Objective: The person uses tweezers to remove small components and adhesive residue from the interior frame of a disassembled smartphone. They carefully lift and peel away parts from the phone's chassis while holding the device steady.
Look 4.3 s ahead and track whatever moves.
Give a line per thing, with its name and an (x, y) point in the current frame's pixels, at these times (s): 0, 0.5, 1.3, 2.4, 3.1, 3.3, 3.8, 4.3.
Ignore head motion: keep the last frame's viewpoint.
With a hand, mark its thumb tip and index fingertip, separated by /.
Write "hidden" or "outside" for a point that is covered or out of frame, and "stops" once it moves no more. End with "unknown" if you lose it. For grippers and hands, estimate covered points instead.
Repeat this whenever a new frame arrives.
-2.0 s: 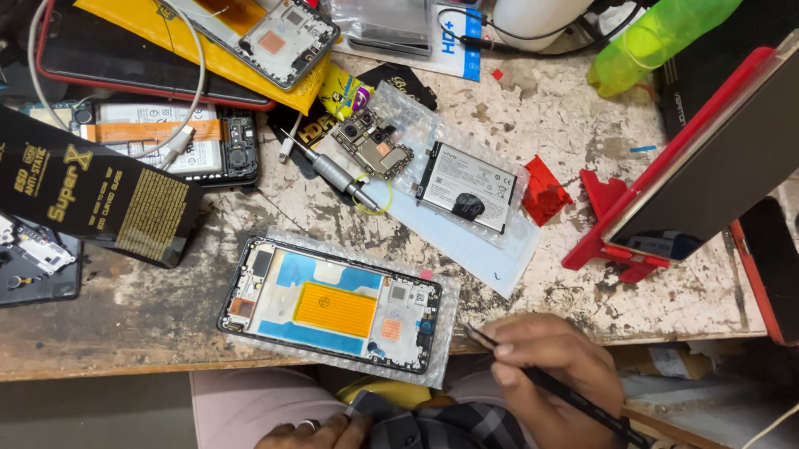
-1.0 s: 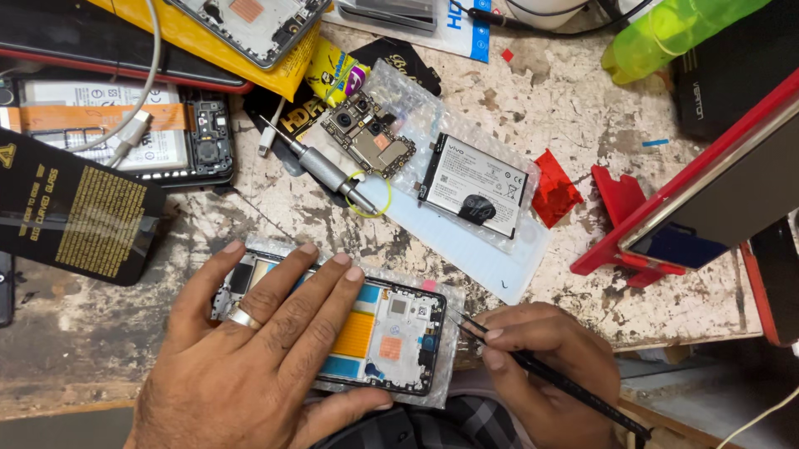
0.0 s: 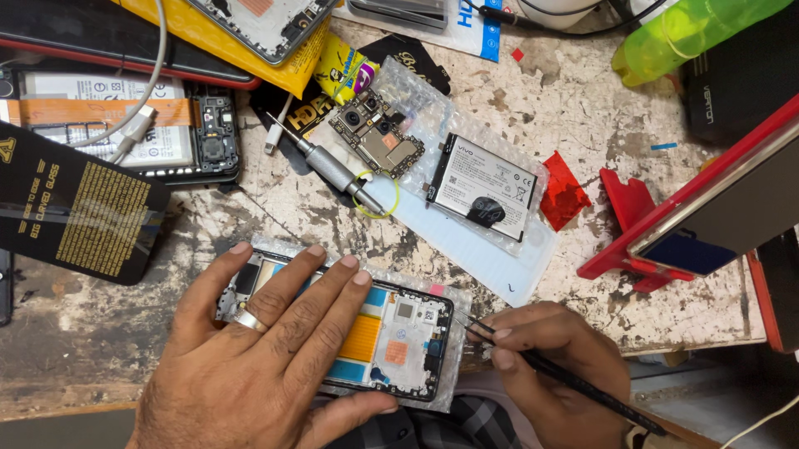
black tweezers: (564, 375) (566, 373) (567, 365) (572, 355) (574, 355) (579, 358) outside outside
phone chassis with blue adhesive and orange flex cable: (340, 329) (339, 332) (340, 333) (340, 332) (342, 336) (343, 340) (331, 344) (331, 344)
left hand: (384, 407)/(349, 279) (384, 406)/(348, 279) (386, 410)/(349, 284) (386, 408)/(350, 279) (387, 411)/(348, 285) (389, 424)/(352, 293) outside (342, 438)/(353, 445)
right hand: (500, 351)/(512, 343) (502, 355)/(513, 346) (501, 348)/(510, 341) (509, 346)/(517, 336) (516, 347)/(520, 339) (526, 350)/(532, 345) outside outside

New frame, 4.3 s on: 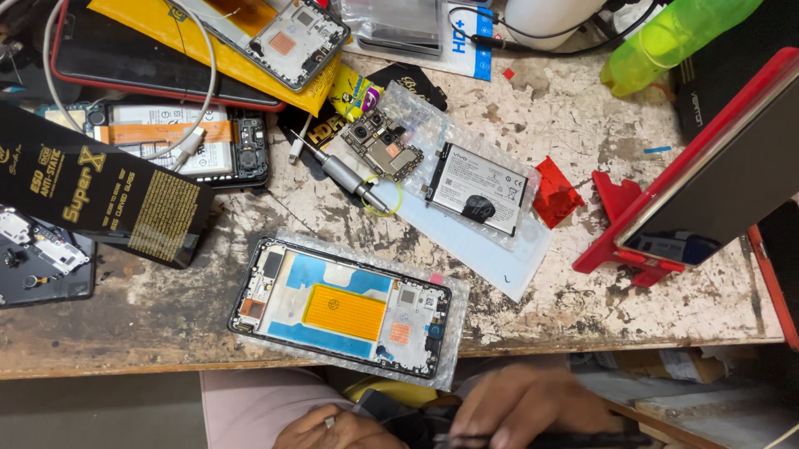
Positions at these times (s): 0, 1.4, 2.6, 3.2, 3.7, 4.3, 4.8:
black tweezers: (537, 440) (522, 389) (546, 370) (544, 368) (547, 365) (549, 362) (541, 354)
phone chassis with blue adhesive and orange flex cable: (341, 309) (335, 318) (333, 340) (351, 323) (362, 311) (354, 307) (314, 319)
bubble wrap sheet with pink sticker: (454, 333) (419, 392) (241, 419) (358, 366) (393, 347) (381, 343) (243, 382)
left hand: (362, 429)/(373, 439) (347, 390)/(339, 362) (274, 315)/(300, 268) (315, 345)/(302, 307) (351, 334)/(328, 269) (355, 363)/(307, 250) (315, 380)/(277, 266)
right hand: (521, 443)/(506, 438) (461, 371)/(479, 353) (496, 346)/(510, 335) (497, 338)/(510, 327) (497, 337)/(509, 326) (497, 341)/(513, 320) (494, 342)/(506, 322)

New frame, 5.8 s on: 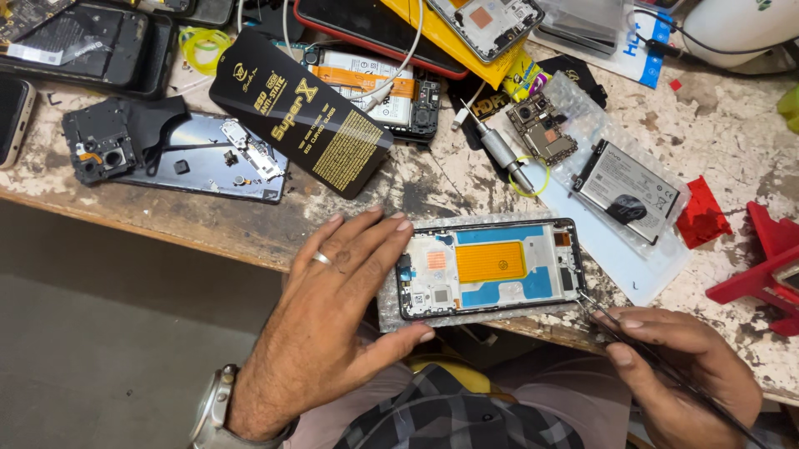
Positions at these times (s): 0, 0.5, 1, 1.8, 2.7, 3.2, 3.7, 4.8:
black tweezers: (672, 373) (640, 386) (649, 393) (619, 335) (727, 347) (626, 366) (632, 348) (624, 330)
phone chassis with blue adhesive and orange flex cable: (489, 268) (488, 269) (487, 275) (510, 326) (530, 299) (527, 295) (521, 293) (522, 283)
bubble wrap sheet with pink sticker: (388, 307) (487, 317) (512, 310) (585, 423) (576, 231) stops
left hand: (430, 336)/(405, 227) (461, 335)/(427, 221) (460, 332)/(429, 232) (473, 381)/(486, 357) (513, 396)/(532, 357) (495, 376)/(515, 360) (536, 372)/(524, 372) (442, 265)/(423, 225)
right hand: (618, 345)/(634, 329) (572, 359)/(586, 338) (570, 354)/(585, 341) (565, 300)/(573, 276) (662, 306)/(670, 270) (538, 384)/(615, 290) (551, 372)/(609, 276) (551, 352)/(601, 261)

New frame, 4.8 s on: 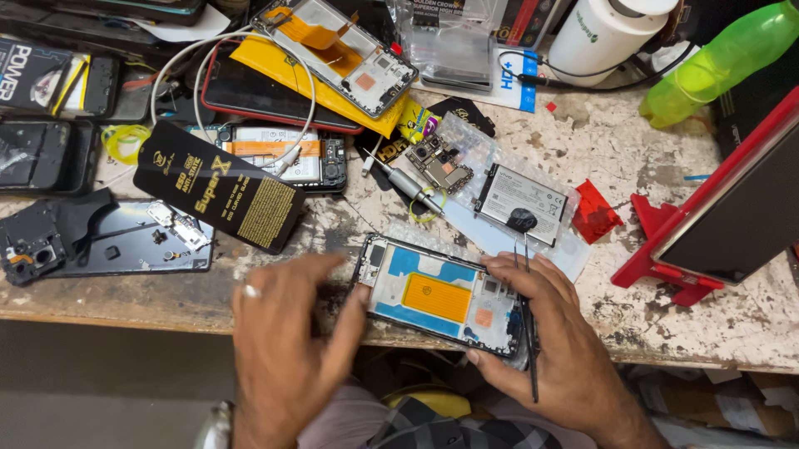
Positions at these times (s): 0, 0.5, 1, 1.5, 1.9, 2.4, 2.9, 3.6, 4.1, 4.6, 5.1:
black tweezers: (528, 324) (536, 332) (542, 337) (540, 345) (604, 343) (547, 281) (534, 299) (536, 307) (536, 303) (533, 314) (518, 332)
phone chassis with blue adhesive and orange flex cable: (439, 298) (446, 300) (443, 306) (440, 312) stops
left hand: (358, 294)/(336, 262) (389, 247)/(397, 208) (404, 281)/(382, 238) (417, 293)/(393, 268) (414, 287)/(397, 269) (412, 285)/(397, 271) (413, 285)/(396, 272) stops
right hand: (476, 356)/(498, 267) (478, 364)/(505, 275) (480, 366)/(504, 287) (476, 362)/(509, 305) (559, 329)/(526, 287) (511, 285)/(513, 267) (500, 304)/(510, 287) (494, 306)/(503, 301) (497, 305)/(500, 298) (494, 311)/(497, 304) (475, 319)/(492, 303)

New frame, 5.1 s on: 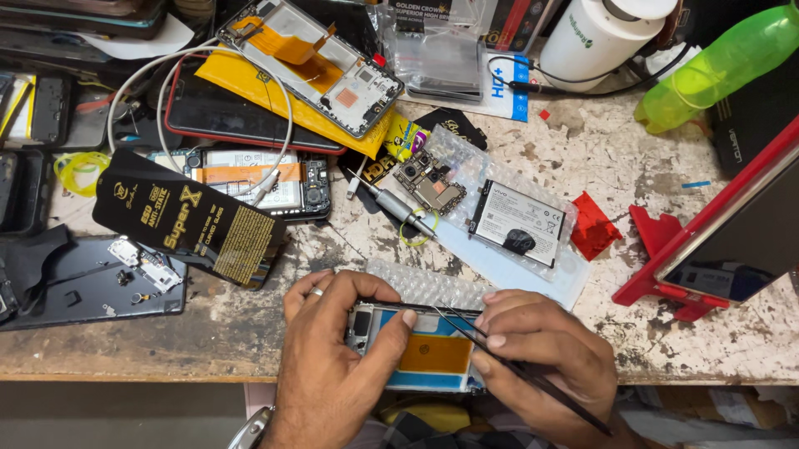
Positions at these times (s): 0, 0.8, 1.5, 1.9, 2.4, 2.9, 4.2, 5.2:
black tweezers: (522, 372) (526, 372) (527, 369) (521, 366) (531, 364) (535, 361) (530, 362) (630, 434)
phone chassis with blue adhesive and orange flex cable: (429, 348) (430, 347) (429, 347) (430, 348) (430, 347) (431, 348) (429, 350) (450, 367)
left hand: (406, 318)/(388, 309) (408, 317)/(388, 305) (408, 319)/(390, 306) (409, 320)/(391, 308) (409, 319)/(391, 307) (409, 319)/(391, 307) (405, 318)/(390, 307) (393, 330)/(375, 305)
right hand: (475, 356)/(493, 341) (475, 353)/(474, 336) (477, 354)/(476, 336) (475, 356)/(473, 339) (475, 349)/(478, 339) (479, 347)/(480, 336) (478, 351)/(476, 340) (553, 376)/(570, 367)

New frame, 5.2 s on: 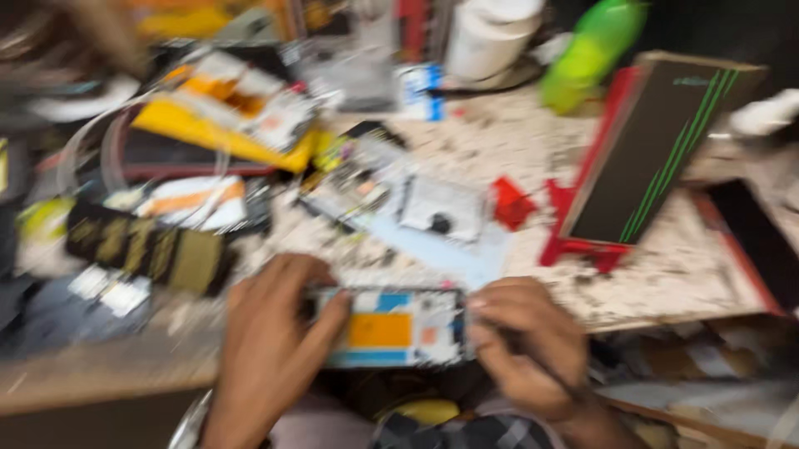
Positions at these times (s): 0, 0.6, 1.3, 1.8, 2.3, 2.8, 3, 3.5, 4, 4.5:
black tweezers: (537, 358) (521, 337) (534, 334) (496, 354) (471, 334) (476, 329) (494, 340) (464, 307) (400, 305) (388, 301)
phone chassis with blue adhesive and orange flex cable: (387, 328) (351, 315) (353, 317) (357, 320) (357, 314) (364, 320) (368, 321) (351, 310) (329, 307) (323, 307)
left hand: (338, 305)/(322, 286) (316, 315)/(287, 272) (334, 364)/(307, 278) (339, 364)/(314, 282) (333, 353)/(317, 287) (320, 332)/(323, 294) (312, 325)/(326, 292) (331, 359)/(313, 274) (323, 360)/(297, 264) (323, 362)/(289, 258)
right hand: (474, 322)/(483, 309) (478, 316)/(484, 301) (488, 318)/(488, 305) (465, 337)/(468, 332) (461, 353)/(465, 336) (461, 337)/(463, 323) (469, 323)/(473, 316) (426, 299)/(435, 284) (363, 301)/(372, 287) (354, 296)/(357, 285)

